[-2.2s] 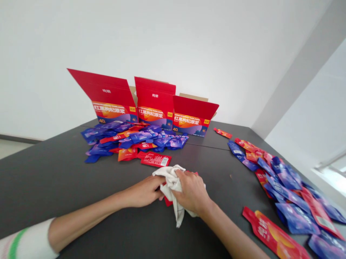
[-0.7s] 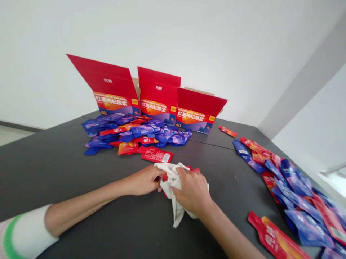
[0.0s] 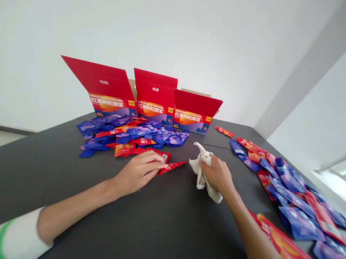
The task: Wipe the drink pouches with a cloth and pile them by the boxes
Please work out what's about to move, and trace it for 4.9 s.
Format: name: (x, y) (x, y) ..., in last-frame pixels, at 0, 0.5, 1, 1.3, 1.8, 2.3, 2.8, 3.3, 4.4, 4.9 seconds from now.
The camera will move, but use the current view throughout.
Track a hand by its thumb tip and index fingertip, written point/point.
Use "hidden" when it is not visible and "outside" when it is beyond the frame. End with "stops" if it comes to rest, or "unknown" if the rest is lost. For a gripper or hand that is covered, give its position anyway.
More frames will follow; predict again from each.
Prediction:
white cloth: (204, 173) (184, 190) (182, 183) (185, 179) (176, 191) (184, 186) (176, 194) (186, 187) (200, 177) (185, 182)
red drink pouch: (172, 167) (171, 187) (174, 186) (177, 187) (169, 187) (174, 187) (167, 189) (175, 186) (179, 172) (175, 186)
left hand: (160, 170)/(168, 171) (171, 197)/(170, 182) (173, 198)/(175, 176) (172, 199)/(175, 171) (172, 198)/(175, 174) (173, 198)/(175, 167) (173, 200)/(176, 166) (174, 198)/(175, 165) (169, 179)/(173, 171) (170, 178)/(167, 185)
right hand: (204, 161)/(206, 162) (184, 184)/(187, 178) (177, 183)/(180, 176) (180, 180)/(184, 174) (177, 184)/(180, 177) (180, 183)/(183, 177) (177, 188)/(179, 182) (184, 187)/(186, 181) (199, 168)/(201, 167) (183, 180)/(186, 174)

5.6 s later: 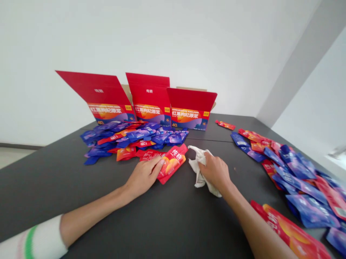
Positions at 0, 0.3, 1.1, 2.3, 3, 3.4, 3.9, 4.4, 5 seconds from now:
white cloth: (201, 170) (200, 171) (204, 172) (218, 169) (196, 177) (186, 182) (190, 180) (208, 166) (194, 180)
red drink pouch: (172, 163) (169, 143) hidden (170, 148) stops
blue drink pouch: (240, 142) (240, 142) (240, 142) (205, 141) (183, 177) (177, 177) (180, 176) (183, 171) (179, 180)
left hand: (164, 162)/(162, 169) (164, 141)/(162, 142) (202, 142)/(207, 125) (202, 137)/(198, 143) (175, 176)/(171, 183) (175, 176)/(172, 183) (177, 175)/(172, 186) (168, 172)/(178, 170) (179, 180)/(178, 178)
right hand: (200, 163)/(203, 161) (200, 163)/(203, 160) (207, 165)/(208, 162) (222, 161)/(223, 161) (191, 174)/(194, 169) (189, 178)/(191, 171) (193, 174)/(195, 170) (206, 157)/(208, 158) (190, 175)/(193, 170)

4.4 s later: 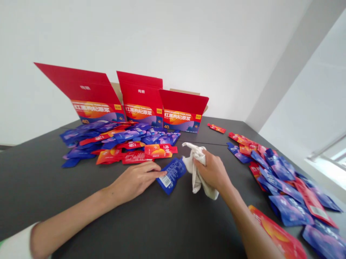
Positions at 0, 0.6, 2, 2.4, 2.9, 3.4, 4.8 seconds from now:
white cloth: (198, 170) (184, 184) (197, 170) (198, 164) (170, 186) (184, 177) (173, 192)
blue drink pouch: (172, 175) (168, 185) (172, 168) (175, 181) (175, 177) (170, 183) (166, 179)
left hand: (156, 176)/(167, 174) (167, 184)/(167, 182) (164, 175)/(165, 172) (167, 195)/(171, 189) (172, 191)/(173, 174) (174, 197)/(174, 168) (174, 197)/(173, 162)
right hand: (196, 161)/(198, 161) (180, 179)/(183, 174) (198, 164)/(201, 162) (198, 159)/(200, 159) (173, 183)/(177, 174) (180, 178)/(184, 173) (177, 185)/(179, 178)

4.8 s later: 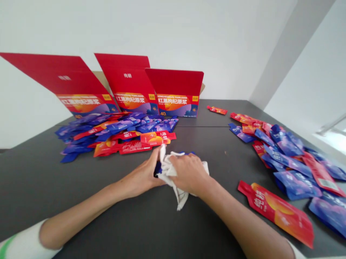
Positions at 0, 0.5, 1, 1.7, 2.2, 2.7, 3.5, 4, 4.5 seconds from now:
white cloth: (172, 176) (193, 159) (191, 160) (196, 163) (205, 166) (204, 165) (190, 168) (170, 169) (168, 168)
blue drink pouch: (165, 164) (152, 143) (96, 126) (56, 179) stops
blue drink pouch: (241, 132) (241, 132) (241, 132) (241, 132) (244, 132) (220, 124) (153, 176) stops
left hand: (172, 180)/(168, 147) (142, 147)/(146, 137) (100, 130)/(98, 120) (214, 120)/(214, 103) (244, 138)/(242, 127) (217, 123)/(211, 125) (145, 192)/(136, 177) (150, 181)/(150, 183) (152, 179)/(151, 182)
right hand: (175, 169)/(177, 162) (193, 150)/(194, 148) (191, 153)/(191, 150) (199, 156)/(200, 152) (204, 157)/(207, 150) (206, 156)/(206, 152) (186, 162)/(189, 156) (169, 166)/(172, 159) (167, 168)/(169, 162)

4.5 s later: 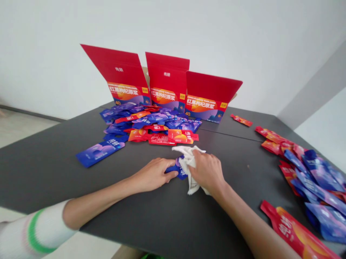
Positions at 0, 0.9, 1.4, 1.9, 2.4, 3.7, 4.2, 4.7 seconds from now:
white cloth: (190, 167) (198, 162) (187, 171) (182, 179) (225, 151) (191, 180) (197, 172) (200, 167)
blue drink pouch: (178, 169) (184, 165) (179, 165) (185, 161) (191, 164) (186, 172) (186, 171) (188, 168)
left hand: (177, 174)/(175, 176) (178, 173)/(177, 175) (178, 173)/(177, 174) (179, 174)/(178, 175) (171, 163)/(175, 164) (177, 178)/(184, 183) stops
right hand: (190, 167)/(192, 162) (194, 165)/(196, 159) (191, 169)/(192, 162) (190, 172)/(191, 165) (225, 143)/(226, 146) (196, 172)/(197, 166) (198, 170)/(199, 164) (200, 168)/(200, 163)

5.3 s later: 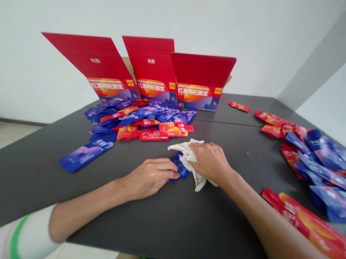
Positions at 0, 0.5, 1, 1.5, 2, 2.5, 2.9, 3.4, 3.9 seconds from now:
white cloth: (191, 161) (183, 172) (206, 152) (183, 171) (184, 173) (212, 158) stops
blue drink pouch: (181, 166) (180, 172) (184, 162) (167, 169) (171, 173) (141, 101) (151, 115) (157, 113) (160, 110)
left hand: (171, 176)/(181, 181) (173, 182)/(183, 188) (169, 176)/(179, 177) (167, 165)/(168, 163) (172, 169)/(171, 170) (128, 106)/(128, 106) (147, 121)/(147, 108) (163, 123)/(159, 107) (173, 123)/(172, 110)
right hand: (192, 161)/(192, 156) (189, 164)/(188, 158) (202, 148)/(204, 145) (186, 162)/(188, 157) (190, 166)/(192, 160) (214, 150)/(216, 150) (213, 152)/(213, 149) stops

